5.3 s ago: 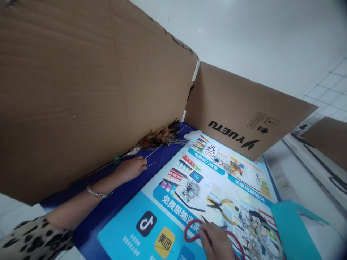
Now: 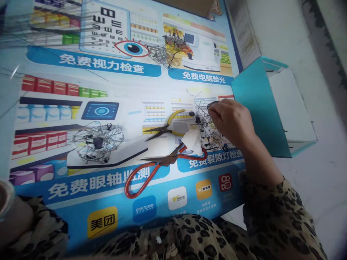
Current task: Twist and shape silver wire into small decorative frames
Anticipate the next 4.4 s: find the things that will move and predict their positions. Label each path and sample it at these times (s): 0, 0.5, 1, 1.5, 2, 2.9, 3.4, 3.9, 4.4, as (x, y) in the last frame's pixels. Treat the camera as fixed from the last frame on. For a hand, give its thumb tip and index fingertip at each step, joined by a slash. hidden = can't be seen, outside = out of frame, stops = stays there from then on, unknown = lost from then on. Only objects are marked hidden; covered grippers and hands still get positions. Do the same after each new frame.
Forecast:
white paper scrap: (192, 141) (192, 141) (192, 141) (192, 141) (192, 141) (192, 149) (237, 154) (250, 164) (255, 166)
short piece of silver wire: hidden hidden hidden (199, 96) (196, 118) (196, 116) (196, 118) (193, 123) (191, 123)
right hand: (213, 110)/(212, 114) (209, 101)/(205, 96) (210, 103)/(206, 96) (215, 108)/(209, 105) (197, 117)/(194, 114) (195, 147)/(191, 137) (256, 151)/(243, 148) (262, 170)/(254, 169) (233, 156)/(226, 147)

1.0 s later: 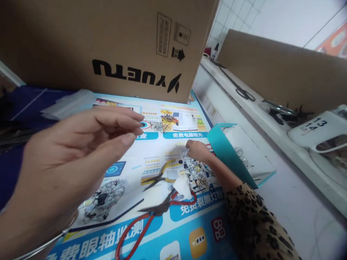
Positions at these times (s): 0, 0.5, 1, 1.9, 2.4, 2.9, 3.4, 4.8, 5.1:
white paper scrap: (183, 186) (183, 186) (183, 186) (181, 193) (215, 190) (236, 201) (241, 202) stops
short piece of silver wire: (145, 124) (179, 155) (180, 166) (179, 165) (180, 166) (179, 170) stops
left hand: (132, 133)/(133, 124) (172, 158)/(174, 158) (177, 171)/(178, 169) (180, 165)/(176, 166) (179, 169)/(177, 170) (176, 172)/(176, 174) stops
right hand: (191, 152)/(188, 147) (194, 156)/(190, 154) (181, 165)/(179, 163) (183, 189)/(179, 181) (221, 184)/(212, 183) (243, 203)/(237, 204) (214, 192)/(207, 186) (198, 178)/(197, 180) (198, 176)/(198, 179)

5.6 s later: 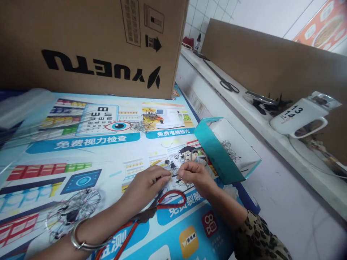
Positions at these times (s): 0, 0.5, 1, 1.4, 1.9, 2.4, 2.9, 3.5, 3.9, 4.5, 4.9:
yellow-handled pliers: (160, 180) (160, 180) (160, 180) (160, 180) (160, 180) (160, 180) (136, 185) (147, 178) (125, 217) (134, 215) (128, 226)
short piece of silver wire: (174, 175) (177, 182) (174, 208) (165, 218) (161, 214) (141, 213) (93, 247) (87, 241) (66, 244) (86, 235) (99, 238)
left hand: (169, 177)/(173, 177) (177, 181)/(176, 188) (176, 210)/(174, 213) (163, 220)/(164, 223) (158, 219)/(162, 224) (130, 221)/(135, 226) (82, 251)/(95, 245) (67, 249)/(86, 239) (55, 251)/(77, 241) (71, 245)/(80, 250) (88, 242)/outside
right hand: (181, 172)/(181, 175) (180, 184)/(180, 185) (180, 206)/(178, 209) (172, 221)/(172, 222) (167, 218)/(167, 223) (167, 200)/(162, 197) (154, 186)/(140, 178) (146, 186)/(151, 173) (126, 226)/(128, 205) (138, 216)/(139, 199) (141, 219)/(135, 208)

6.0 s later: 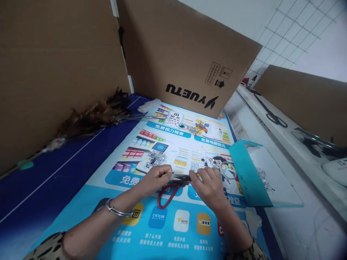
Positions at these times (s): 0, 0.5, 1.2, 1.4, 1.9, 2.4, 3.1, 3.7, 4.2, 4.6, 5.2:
left hand: (171, 174)/(164, 179) (170, 177)/(165, 181) (169, 178)/(164, 181) (170, 178)/(166, 182) (170, 177)/(165, 181) (169, 178)/(165, 182) (172, 176)/(175, 180) (173, 173)/(173, 177) (173, 176)/(172, 180) (171, 175)/(175, 173) (171, 176)/(176, 173)
right hand: (194, 179)/(191, 172) (194, 178)/(190, 174) (195, 179)/(191, 174) (195, 179)/(192, 174) (196, 178)/(192, 174) (195, 179)/(191, 175) (197, 179)/(195, 175) (184, 182)/(187, 181) (196, 178)/(194, 174) (186, 184)/(189, 189) (182, 188)/(185, 192)

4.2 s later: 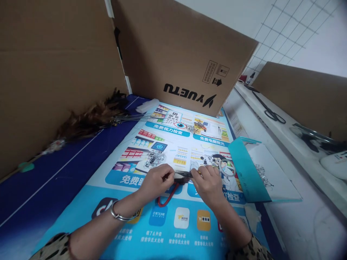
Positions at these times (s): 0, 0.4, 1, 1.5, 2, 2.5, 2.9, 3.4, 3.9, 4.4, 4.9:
yellow-handled pliers: (188, 174) (187, 179) (184, 181) (180, 182) (178, 182) (178, 183) (179, 183) (182, 182) (188, 182) (189, 183) (184, 182)
left hand: (172, 174)/(171, 178) (169, 173)/(173, 171) (170, 174)/(175, 171) (169, 173)/(174, 169) (171, 173)/(176, 170) (172, 173)/(176, 172) (171, 173)/(173, 172) (170, 172)/(173, 172) (170, 175)/(175, 175) (170, 173)/(172, 174) (170, 170)/(173, 170)
right hand: (195, 175)/(193, 171) (185, 181)/(188, 186) (181, 185)/(184, 189) (177, 187)/(179, 193) (174, 188)/(173, 196) (174, 187)/(172, 193) (174, 187)/(174, 192) (177, 186)/(183, 192) (186, 191)/(191, 195) (189, 189)/(192, 193) (181, 187)/(185, 194)

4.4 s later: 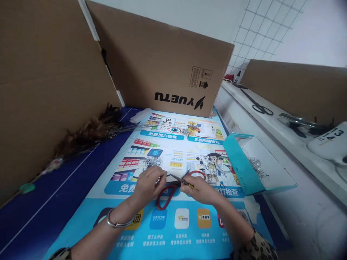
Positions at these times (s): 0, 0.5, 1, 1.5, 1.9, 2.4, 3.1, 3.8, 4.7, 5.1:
left hand: (164, 174)/(166, 176) (163, 172)/(166, 172) (164, 173)/(168, 173) (164, 173)/(167, 172) (165, 174)/(168, 172) (166, 176)/(170, 171) (151, 163)/(153, 165) (167, 173)/(171, 170) (166, 174)/(169, 172) (164, 175)/(169, 174)
right hand: (182, 187)/(186, 191) (175, 186)/(180, 193) (176, 185)/(179, 192) (177, 186)/(181, 192) (176, 186)/(180, 192) (177, 184)/(182, 191) (177, 190)/(182, 188) (178, 184)/(180, 185) (175, 185)/(178, 187) (178, 187)/(182, 187)

